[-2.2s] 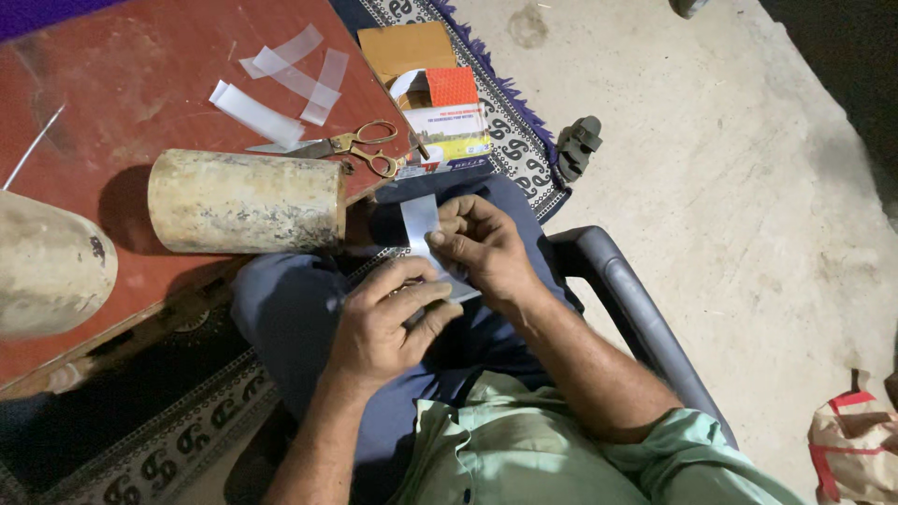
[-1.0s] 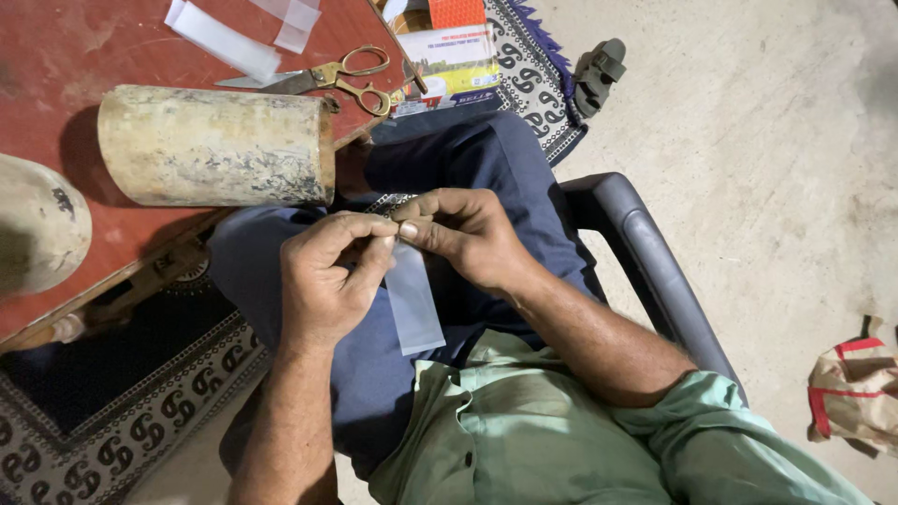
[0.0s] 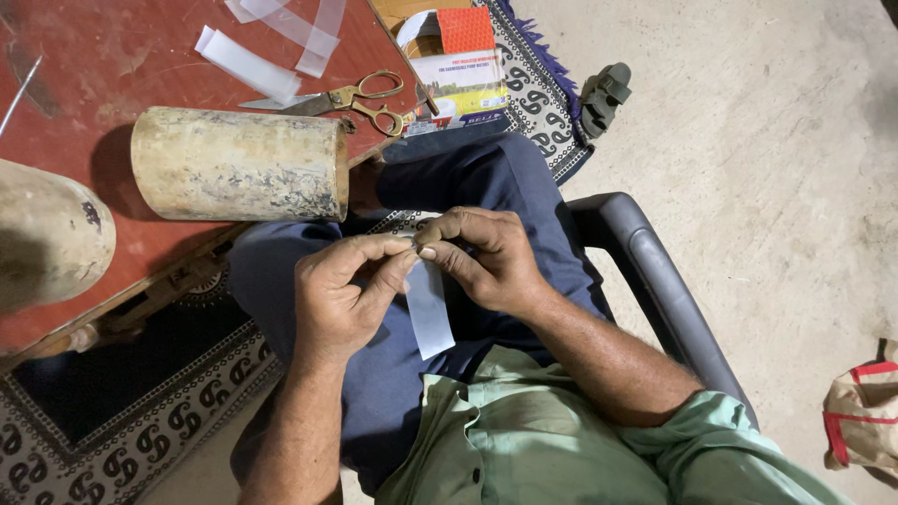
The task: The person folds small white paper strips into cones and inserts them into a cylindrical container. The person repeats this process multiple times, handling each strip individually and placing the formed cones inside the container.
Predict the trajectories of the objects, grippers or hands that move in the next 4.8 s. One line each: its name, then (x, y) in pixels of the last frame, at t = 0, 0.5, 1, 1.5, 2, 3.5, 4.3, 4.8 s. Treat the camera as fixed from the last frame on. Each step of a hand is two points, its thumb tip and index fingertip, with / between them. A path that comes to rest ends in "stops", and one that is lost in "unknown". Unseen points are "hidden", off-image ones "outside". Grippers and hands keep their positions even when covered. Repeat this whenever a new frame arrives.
translucent white paper strip: (427, 302) (429, 296) (413, 272) (411, 313) (428, 287) (347, 248) hidden hidden
left hand: (412, 251)/(406, 243) (416, 253)/(412, 252) (399, 235)/(391, 232) (419, 262)/(408, 263) (420, 258)/(413, 261) (320, 258)/(320, 241) (278, 240)/(257, 227) (278, 244)/(253, 230)
right hand: (424, 250)/(426, 243) (429, 248)/(428, 246) (435, 223)/(429, 221) (430, 270)/(428, 260) (433, 261)/(432, 250) (368, 263)/(356, 231) (323, 213)/(309, 191) (333, 214)/(314, 201)

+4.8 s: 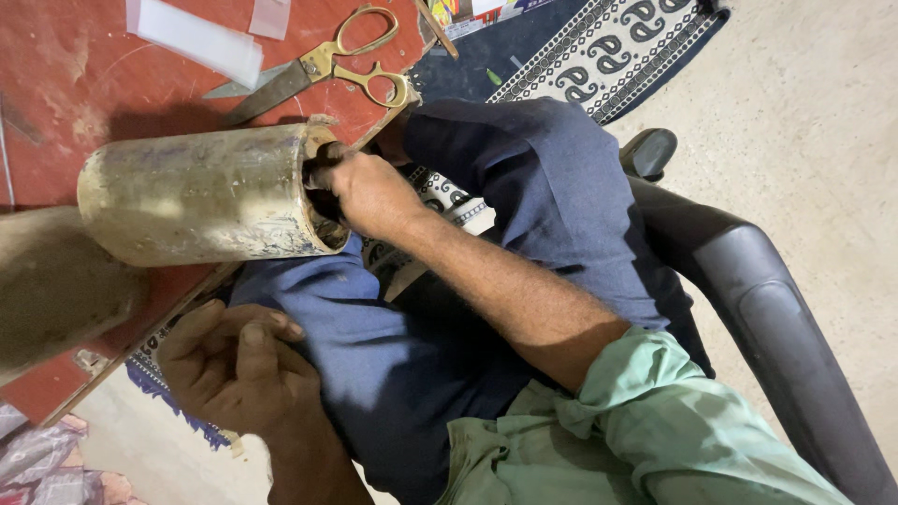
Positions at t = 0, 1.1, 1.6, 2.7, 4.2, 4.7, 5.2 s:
left hand: (250, 324)/(218, 314) (264, 320)/(230, 311) (257, 320)/(223, 308) (109, 272)/(97, 262) (120, 167)/(134, 169) (159, 155)/(170, 160) (211, 41)/outside
right hand: (348, 199)/(324, 185) (335, 191)/(328, 177) (340, 195)/(338, 180) (330, 197)/(326, 185) (319, 202)/(309, 180) (336, 195)/(330, 176) (343, 204)/(325, 171)

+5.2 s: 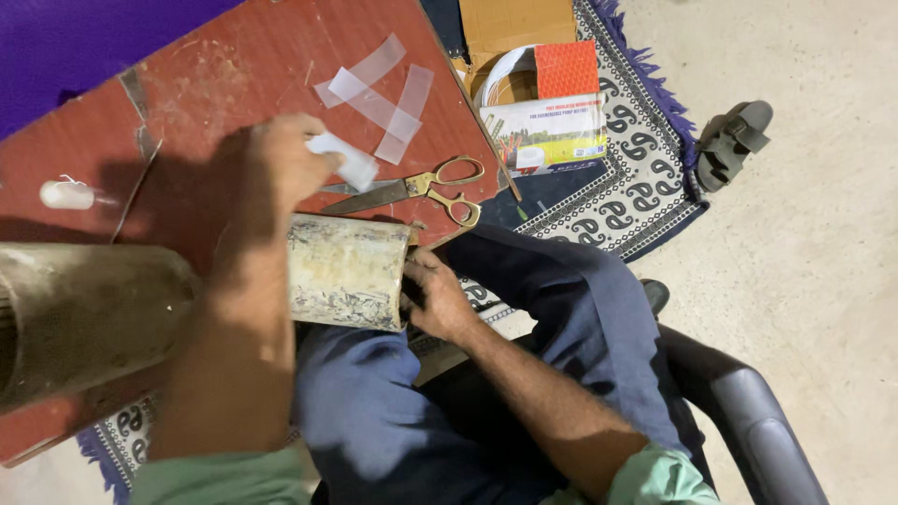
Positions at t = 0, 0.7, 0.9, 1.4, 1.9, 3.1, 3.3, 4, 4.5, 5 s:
translucent white paper strip: (344, 159) (323, 111) (319, 141) (440, 371) (445, 425) (446, 500) (443, 499) (449, 497) (439, 478) (438, 459)
left hand: (340, 161)/(321, 130) (323, 121)/(318, 118) (298, 150)/(294, 148) (438, 425)/(431, 429) (395, 394)/(383, 366) (412, 432)/(408, 435) (414, 427)/(409, 423) (424, 429)/(419, 413) (420, 415)/(417, 418) (415, 403)/(424, 401)
right hand: (398, 300)/(392, 270) (402, 300)/(397, 271) (415, 273)/(410, 265) (457, 310)/(449, 315) (448, 366)/(447, 370) (444, 422)/(434, 400) (440, 420)/(433, 403) (437, 420)/(440, 415) (448, 409)/(445, 389) (450, 396)/(436, 380)

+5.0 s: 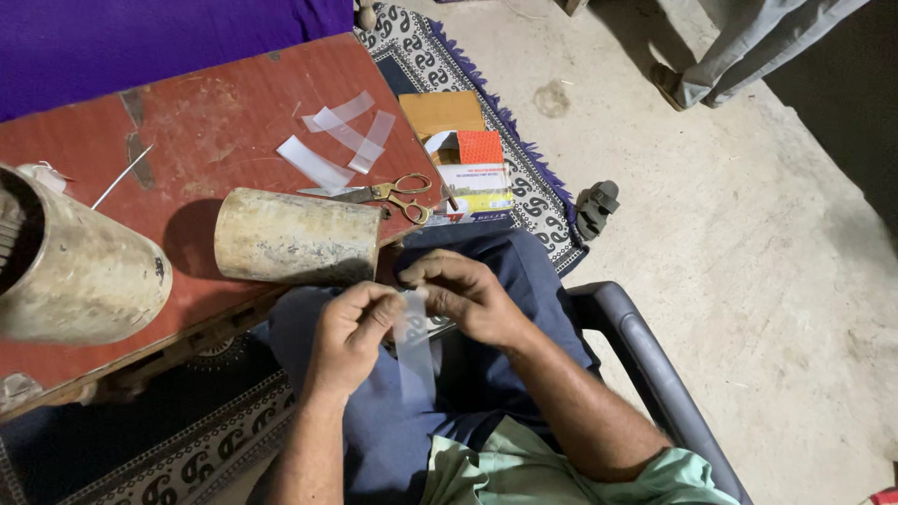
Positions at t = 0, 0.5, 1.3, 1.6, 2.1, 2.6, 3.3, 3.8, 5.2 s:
translucent white paper strip: (414, 348) (410, 357) (411, 311) (399, 270) (419, 323) (423, 360) (426, 356) (425, 367) (419, 342)
left hand: (398, 299)/(402, 306) (412, 313)/(407, 316) (408, 299)/(399, 308) (401, 303)/(403, 291) (388, 290)/(379, 267) (395, 306)/(395, 297) (405, 309)/(399, 294) (409, 309)/(406, 304) (414, 316)/(406, 319)
right hand: (424, 293)/(413, 284) (418, 305)/(420, 303) (419, 307)/(423, 296) (438, 260)/(428, 279) (410, 311)/(411, 293) (412, 304)/(403, 297) (416, 303)/(412, 300) (420, 308)/(417, 310) (428, 318)/(425, 309)

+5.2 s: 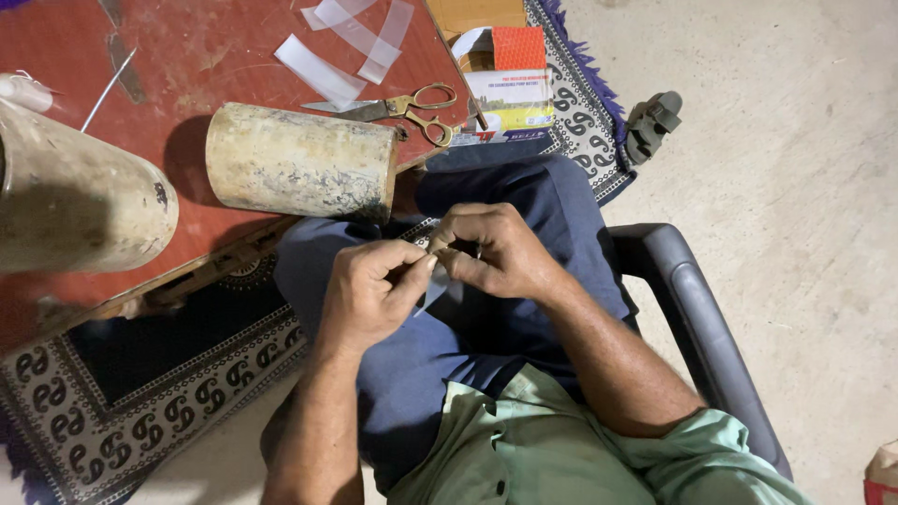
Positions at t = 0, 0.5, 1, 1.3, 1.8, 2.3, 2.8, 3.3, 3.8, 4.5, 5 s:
translucent white paper strip: (435, 285) (410, 230) (423, 254) (397, 253) (387, 188) hidden hidden hidden hidden hidden hidden
short worn beige metal cylinder: (300, 161) (300, 161) (300, 161) (300, 161) (300, 161) (300, 161) (300, 161) (300, 161) (272, 182) stops
left hand: (430, 256)/(422, 259) (393, 234)/(393, 236) (404, 246)/(405, 242) (384, 246)/(381, 240) (339, 237)/(327, 212) (318, 258)/(308, 237) (321, 265)/(314, 243) (234, 265)/(237, 249) (188, 188)/(186, 194) (212, 193)/(206, 198) (229, 184)/(220, 190)
right hand: (446, 259)/(443, 249) (456, 208)/(459, 197) (428, 260)/(422, 229) (402, 277)/(397, 233) (398, 199)/(394, 187) (371, 221)/(356, 199) (366, 230)/(365, 211) (368, 226)/(369, 215) (378, 235)/(374, 207) (376, 236)/(371, 216) (364, 228)/(359, 207)

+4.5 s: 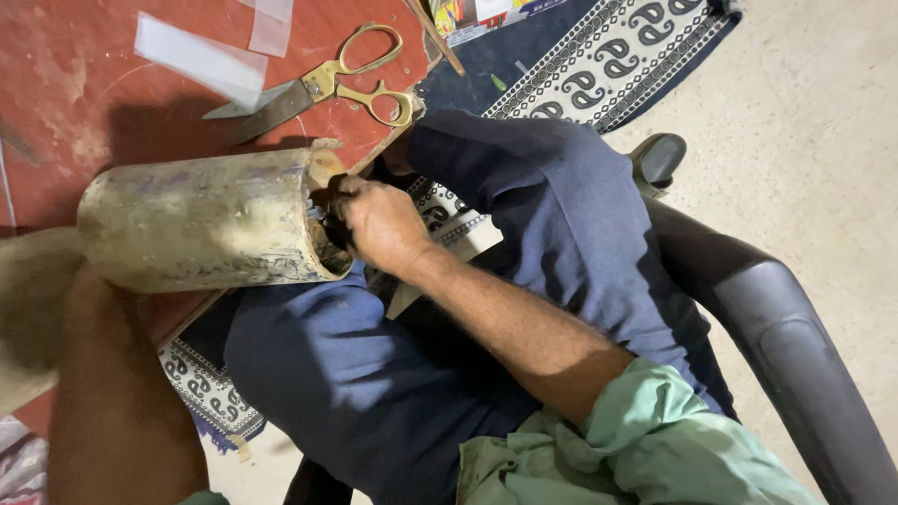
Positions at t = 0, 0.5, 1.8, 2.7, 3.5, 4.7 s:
translucent white paper strip: hidden hidden (229, 56) (372, 335) (444, 404) (446, 430)
short worn beige metal cylinder: (210, 220) (208, 219) (230, 213) (207, 226) stops
left hand: (173, 226)/(173, 230) (185, 213)/(182, 217) (236, 50)/(223, 49) (375, 388)/(368, 399) (388, 353)/(377, 325) (388, 382)/(385, 372)
right hand: (357, 240)/(343, 218) (338, 238)/(324, 215) (344, 225)/(331, 202) (379, 276)/(384, 275) (414, 340)/(426, 343) (425, 350)/(420, 340)

